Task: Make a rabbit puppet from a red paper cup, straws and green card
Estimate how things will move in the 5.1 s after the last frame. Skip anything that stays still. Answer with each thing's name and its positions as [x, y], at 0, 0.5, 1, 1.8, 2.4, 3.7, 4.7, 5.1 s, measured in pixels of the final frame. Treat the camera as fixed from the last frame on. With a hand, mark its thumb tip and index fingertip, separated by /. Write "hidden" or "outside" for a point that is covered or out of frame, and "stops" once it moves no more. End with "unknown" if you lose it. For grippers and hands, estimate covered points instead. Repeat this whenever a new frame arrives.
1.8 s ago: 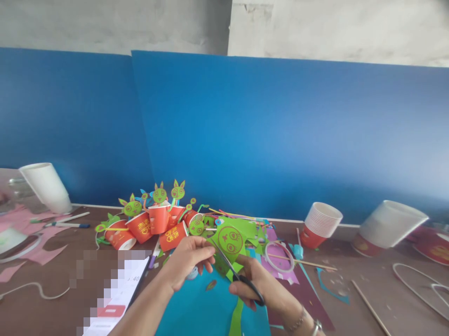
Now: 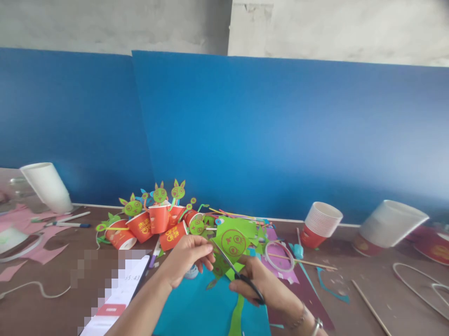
black-handled scissors: [237, 273] [236, 274] [236, 276] [238, 283] [247, 264] [233, 266] [235, 261] [235, 261]
green card with drawn rabbit face: [231, 250] [230, 254] [231, 258] [229, 270] [240, 255] [205, 233] stops
small green ear cutout: hidden hidden hidden [210, 260] [213, 286] stops
left hand: [218, 246]/[212, 256] [219, 250]/[213, 260] [217, 253]/[214, 262] [214, 265]/[211, 272] [209, 298]/[205, 293] [221, 243]/[217, 239] [222, 246]/[219, 247] [222, 247]/[219, 242]
right hand: [228, 288]/[221, 264] [225, 288]/[222, 273] [227, 291]/[225, 281] [230, 299]/[218, 282] [239, 274]/[244, 274] [222, 268]/[220, 273] [224, 262]/[224, 269] [224, 261]/[226, 271]

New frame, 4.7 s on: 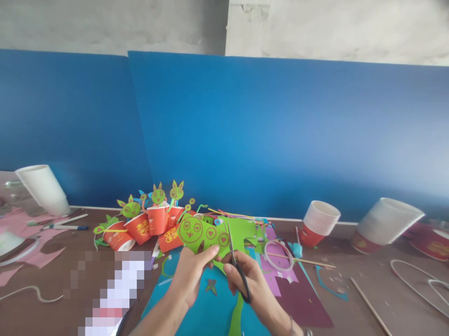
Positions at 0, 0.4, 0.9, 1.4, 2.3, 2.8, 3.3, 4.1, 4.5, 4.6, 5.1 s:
green card with drawn rabbit face: [203, 234] [203, 234] [201, 231] [207, 220] [207, 223] [209, 221] [212, 223] [214, 222] [217, 223] [218, 223] [223, 220]
left hand: [221, 246]/[218, 247] [221, 247]/[217, 242] [218, 245]/[216, 245] [219, 243]/[217, 238] [224, 244]/[228, 239] [223, 243]/[223, 240] [223, 249]/[222, 247] [222, 250]/[227, 248] [220, 251]/[221, 244] stops
right hand: [223, 263]/[223, 269] [223, 261]/[225, 272] [222, 265]/[226, 275] [224, 262]/[226, 272] [221, 268]/[224, 277] [220, 268]/[224, 277] [220, 274]/[223, 275] [219, 274]/[222, 277] [218, 277]/[222, 282] [218, 277]/[221, 284] [219, 272]/[222, 275]

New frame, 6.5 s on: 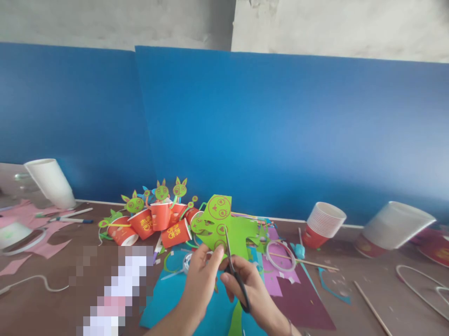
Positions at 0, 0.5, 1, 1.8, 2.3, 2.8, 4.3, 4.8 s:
green card with drawn rabbit face: [215, 219] [216, 219] [220, 218] [227, 219] [230, 222] [236, 222] [242, 227] [245, 232]
left hand: [224, 244]/[226, 249] [225, 244]/[227, 249] [224, 244]/[226, 248] [223, 245]/[225, 241] [222, 247]/[225, 244] [224, 243]/[229, 244] [226, 245]/[229, 255] [225, 247]/[226, 260]
right hand: [219, 277]/[221, 274] [220, 272]/[222, 280] [221, 269]/[225, 280] [222, 270]/[227, 284] [221, 274]/[226, 287] [220, 268]/[222, 275] [223, 268]/[228, 261] [224, 272]/[228, 264]

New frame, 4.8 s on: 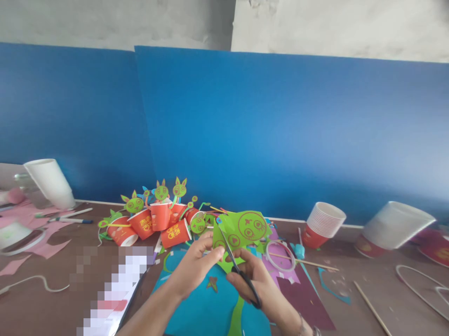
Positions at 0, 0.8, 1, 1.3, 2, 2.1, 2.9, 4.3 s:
black-handled scissors: [236, 267] [238, 263] [239, 258] [235, 262] [233, 267] stops
small round green paw cutout: hidden [216, 237] [209, 232] [216, 238] [224, 247] stops
left hand: [224, 247]/[225, 260] [215, 235]/[207, 247] [211, 231]/[205, 242] [218, 236]/[213, 249] [226, 244]/[224, 260] [225, 245]/[223, 261] [225, 244]/[222, 259] [227, 247]/[227, 254]
right hand: [223, 272]/[228, 264] [225, 269]/[227, 270] [226, 261]/[231, 268] [226, 265]/[224, 267] [222, 270]/[221, 274] [222, 270]/[220, 272] [223, 266]/[225, 279] [223, 270]/[224, 279]

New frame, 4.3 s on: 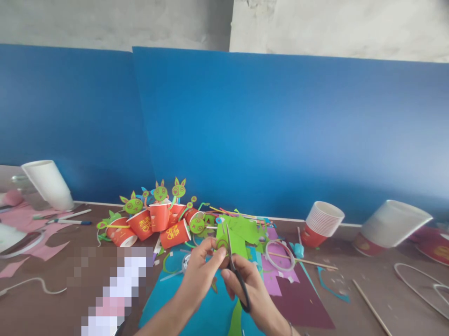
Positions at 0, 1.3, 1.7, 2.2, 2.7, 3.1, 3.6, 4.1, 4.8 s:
left hand: [226, 247]/[226, 254] [222, 247]/[221, 253] [220, 248]/[217, 251] [224, 249]/[224, 255] [221, 251]/[221, 252] [224, 246]/[224, 250] [222, 249]/[224, 249] [223, 244]/[224, 247] [224, 250]/[221, 251]

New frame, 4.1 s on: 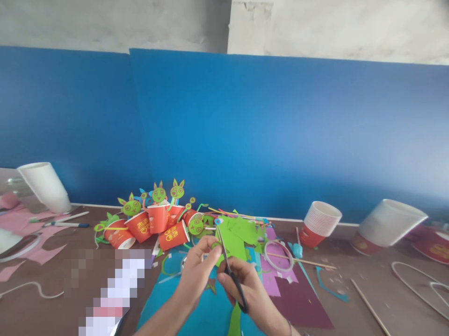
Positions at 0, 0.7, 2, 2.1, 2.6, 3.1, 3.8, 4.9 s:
black-handled scissors: [229, 269] [230, 272] [249, 255] [247, 256] [249, 251] [249, 241] [261, 236] [225, 262]
green card with drawn rabbit face: [243, 231] [243, 231] [243, 231] [243, 231] [243, 231] [242, 231] [239, 226] [219, 226]
small round green paw cutout: [216, 248] [213, 250] [211, 278] [211, 285] [209, 292] [205, 293] stops
left hand: [222, 245]/[223, 248] [222, 251]/[220, 252] [210, 286]/[211, 280] [208, 295]/[214, 293] [203, 292]/[215, 294] [198, 275]/[208, 274] [215, 249]/[214, 245] [218, 242]/[210, 250]
right hand: [217, 274]/[220, 278] [216, 278]/[222, 287] [242, 264]/[240, 257] [249, 266]/[242, 253] [254, 260]/[245, 249] [257, 247]/[249, 232] [251, 233]/[251, 229] [214, 271]/[215, 267]

